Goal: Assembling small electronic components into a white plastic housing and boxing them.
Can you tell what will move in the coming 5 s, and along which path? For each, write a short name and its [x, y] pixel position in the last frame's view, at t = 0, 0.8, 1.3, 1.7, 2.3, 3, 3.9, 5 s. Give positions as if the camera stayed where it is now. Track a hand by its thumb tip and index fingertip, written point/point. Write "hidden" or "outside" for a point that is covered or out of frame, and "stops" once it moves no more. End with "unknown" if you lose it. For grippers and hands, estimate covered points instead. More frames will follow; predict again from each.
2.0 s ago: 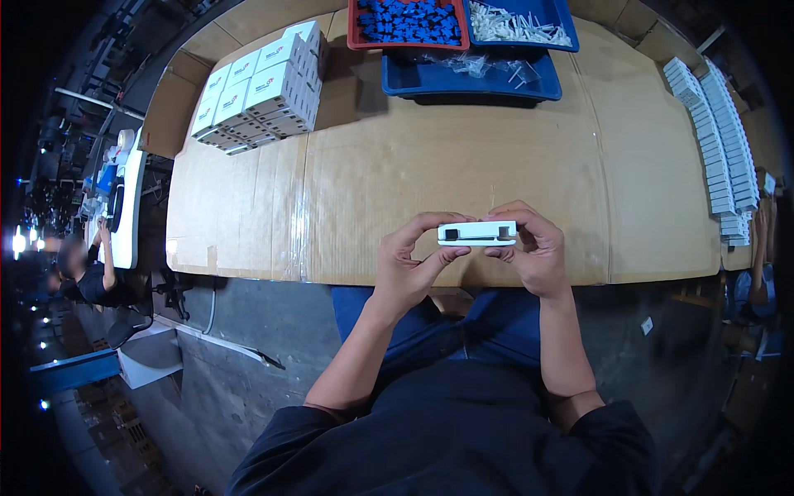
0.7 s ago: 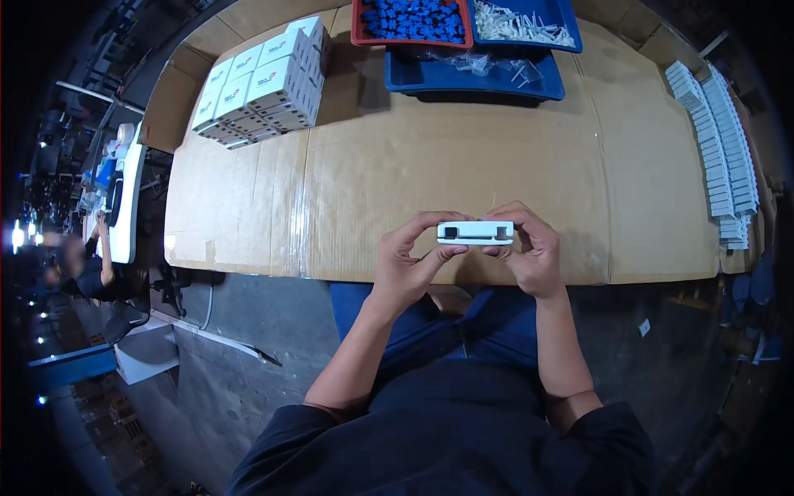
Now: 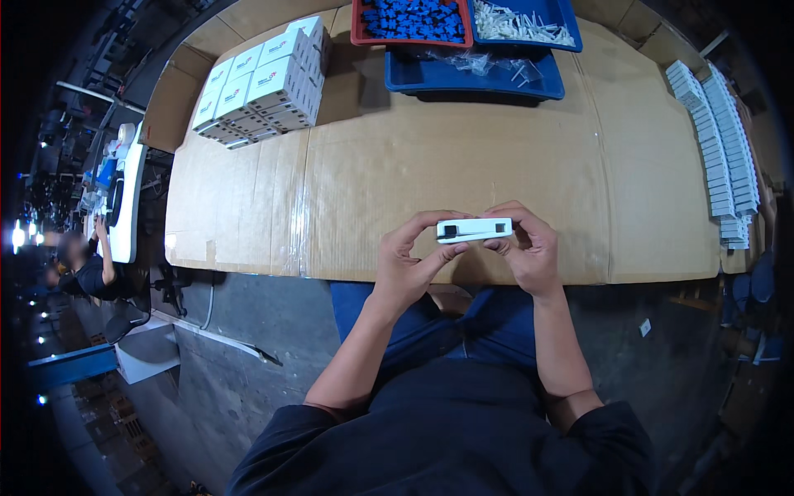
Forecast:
white plastic housing: [474, 229] [466, 236] [470, 227] [469, 230] [475, 228] [467, 228] [458, 232] [555, 197]
left hand: [464, 246]/[457, 216] [468, 255]/[461, 225] [476, 251]/[464, 219] [466, 256]/[457, 224] [460, 249]/[454, 224] [453, 245]/[445, 218] [449, 238]/[438, 206] [457, 238]/[452, 209]
right hand: [481, 242]/[484, 224] [486, 252]/[490, 220] [487, 241]/[495, 215] [488, 249]/[496, 220] [483, 246]/[484, 222] [472, 245]/[474, 210] [475, 218]/[461, 211] [566, 205]/[559, 196]

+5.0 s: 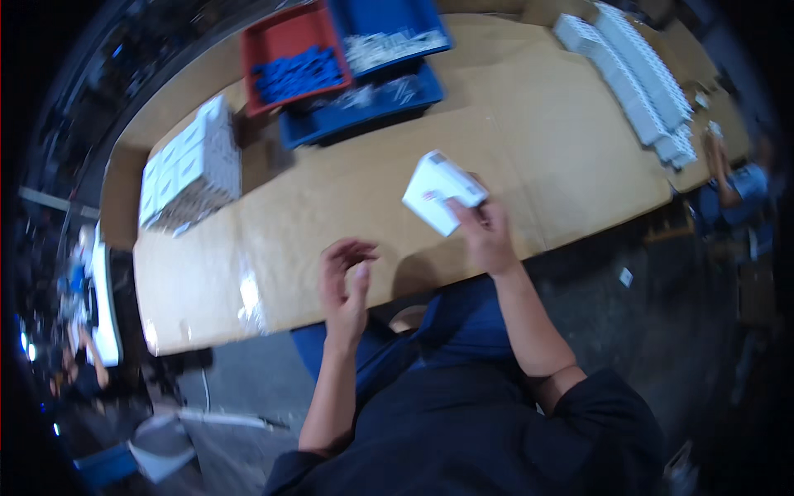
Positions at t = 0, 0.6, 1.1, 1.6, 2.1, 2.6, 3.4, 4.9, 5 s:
white plastic housing: [443, 193] [668, 163] [686, 138] [675, 128] [673, 133] hidden hidden hidden hidden
white plastic housing base: hidden hidden hidden hidden hidden hidden [182, 124] [161, 79] [177, 83]
white square housing cover: hidden hidden hidden hidden hidden hidden [178, 121] [157, 74] [170, 76]
left hand: [365, 263]/[354, 239] [429, 245]/[424, 233] [420, 248]/[416, 243] [420, 251]/[416, 246] [427, 250]/[422, 245] [438, 245]/[435, 236] [296, 258]/[292, 254] [288, 256]/[288, 250] [283, 254]/[282, 248]
right hand: [455, 196]/[448, 190] [671, 173]/[673, 173] [679, 135]/[683, 138] [667, 122]/[677, 125] [668, 130]/[676, 127] [635, 169]/[637, 159] [279, 84]/[279, 81] [215, 52]/[206, 31] [235, 46]/[229, 25]

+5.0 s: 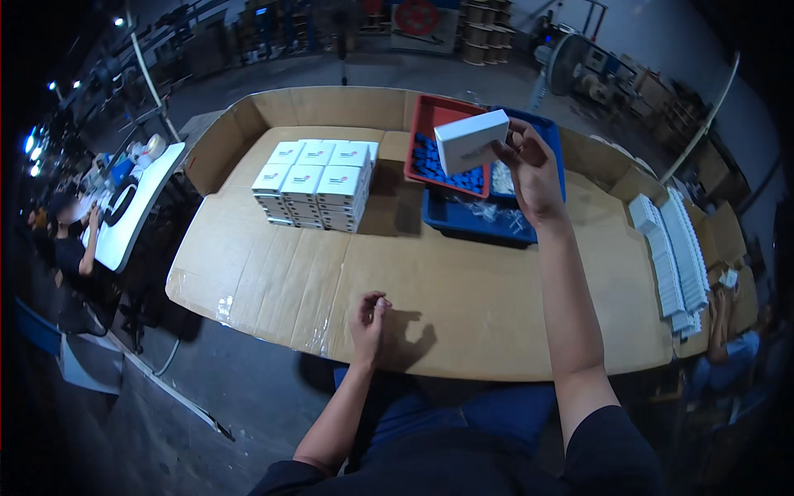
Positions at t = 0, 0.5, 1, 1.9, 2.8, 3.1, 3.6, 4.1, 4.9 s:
white plastic housing base: [473, 144] [501, 301] [487, 322] [470, 315] [460, 318] [459, 316] [462, 312] [463, 317] [463, 325]
white square housing cover: [470, 134] [509, 301] [497, 324] [477, 316] [469, 318] [467, 315] [469, 312] [470, 316] [471, 325]
left hand: [382, 300]/[382, 295] [451, 297]/[489, 298] [479, 316]/[494, 319] [465, 307]/[481, 310] [455, 312]/[467, 308] [462, 310]/[446, 283] [464, 315]/[452, 284] [468, 326]/[452, 291] [483, 344]/[456, 292]
right hand: [495, 145]/[495, 123] [520, 281]/[507, 259] [489, 346]/[499, 298] [472, 340]/[478, 297] [481, 334]/[471, 302] [460, 343]/[467, 309] [467, 338]/[469, 310] [473, 339]/[472, 313] [471, 332]/[463, 312]

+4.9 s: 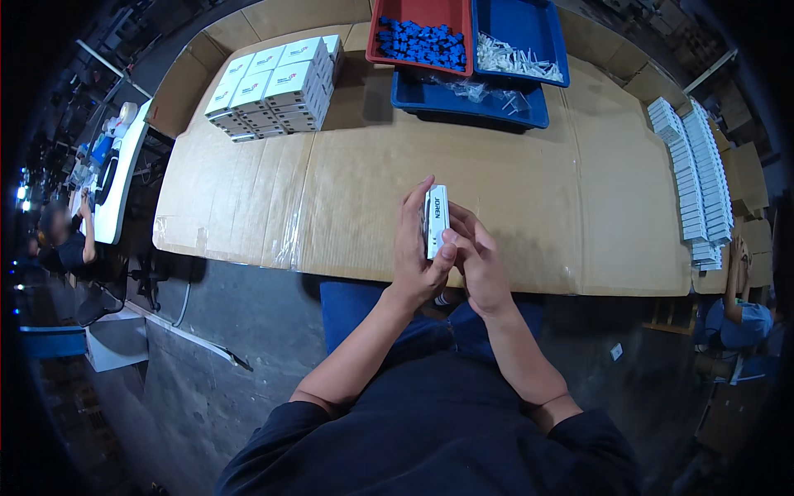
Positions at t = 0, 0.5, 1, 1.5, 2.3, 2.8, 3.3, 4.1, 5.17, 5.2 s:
white plastic housing base: [433, 222] [429, 228] [428, 230] [425, 234] [441, 231] [442, 224] [423, 219] [419, 223] [445, 232] [445, 233]
white square housing cover: [442, 221] [437, 226] [437, 229] [437, 234] [457, 233] [456, 224] [437, 219] [429, 221] [456, 230] [454, 231]
left hand: [456, 246]/[425, 180] [439, 254]/[421, 195] [431, 254]/[423, 199] [418, 255]/[417, 201] [426, 218]/[471, 221] [428, 218]/[463, 222] [414, 209]/[426, 192] [416, 217]/[440, 227] [454, 269]/[435, 195] [455, 270]/[436, 196]
right hand: [444, 231]/[438, 206] [440, 240]/[432, 215] [442, 238]/[430, 216] [441, 239]/[430, 218] [440, 274]/[453, 203] [455, 260]/[456, 197] [447, 246]/[449, 203] [444, 246]/[439, 218] [455, 231]/[447, 211] [452, 233]/[447, 210]

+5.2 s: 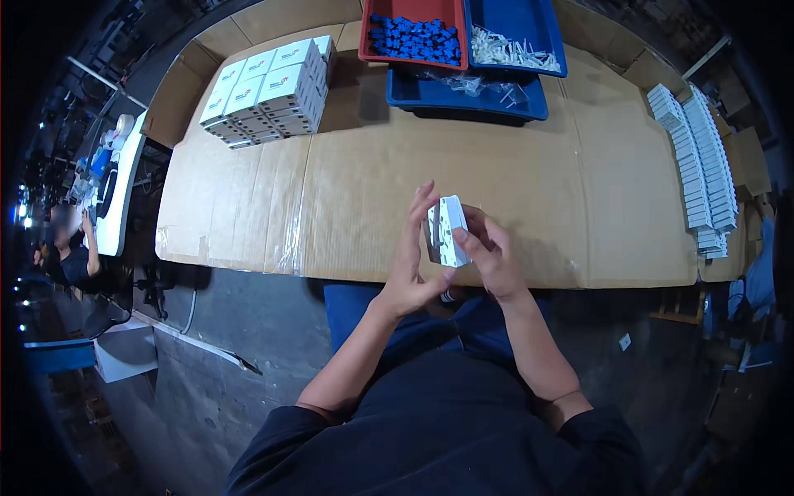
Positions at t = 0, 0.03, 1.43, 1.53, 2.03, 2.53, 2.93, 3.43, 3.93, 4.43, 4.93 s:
white plastic housing base: [445, 232] [445, 233] [433, 236] [441, 243] [439, 235] [434, 234] [431, 242] [430, 231] stops
white square housing cover: [457, 229] [455, 230] [443, 238] [450, 246] [448, 236] [441, 233] [439, 240] [441, 231] [460, 238] [456, 239] [449, 235]
left hand: [457, 269]/[434, 194] [457, 270]/[435, 195] [433, 260]/[427, 195] [447, 273]/[435, 199] [451, 269]/[433, 201] [453, 256]/[427, 197] [436, 257]/[428, 209] [440, 249]/[423, 202] [429, 219]/[470, 226] [428, 227]/[472, 234] [428, 225]/[446, 214]
right hand: [456, 230]/[447, 209] [453, 232]/[447, 209] [465, 221]/[435, 225] [463, 224]/[433, 235] [459, 220]/[433, 231] [442, 236]/[438, 213] [446, 243]/[427, 244] [442, 240]/[432, 241] [446, 274]/[461, 208] [442, 276]/[460, 214] [455, 257]/[455, 203]

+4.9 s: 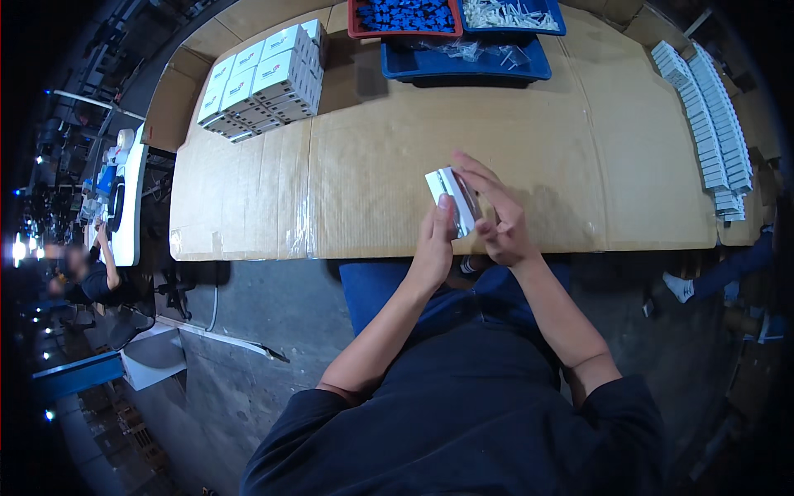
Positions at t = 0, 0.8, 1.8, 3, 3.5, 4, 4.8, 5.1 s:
white plastic housing base: [444, 202] [441, 198] [438, 199] [425, 179] [416, 170] [431, 159] stops
white square housing cover: [460, 201] [451, 197] [466, 195] [516, 174] [492, 164] [497, 183] stops
left hand: [437, 193]/[456, 181] [450, 214]/[432, 166] [409, 162]/[469, 161] [425, 186]/[409, 157] [437, 221]/[431, 187] [449, 206]/[442, 179] [449, 212]/[441, 191] [442, 212]/[437, 187]
right hand: [467, 223]/[462, 167] [456, 206]/[447, 182] [454, 245]/[449, 162] [519, 179]/[528, 159] [492, 187]/[490, 168] [501, 180]/[500, 171] [528, 68]/[527, 63] [536, 55]/[535, 54]

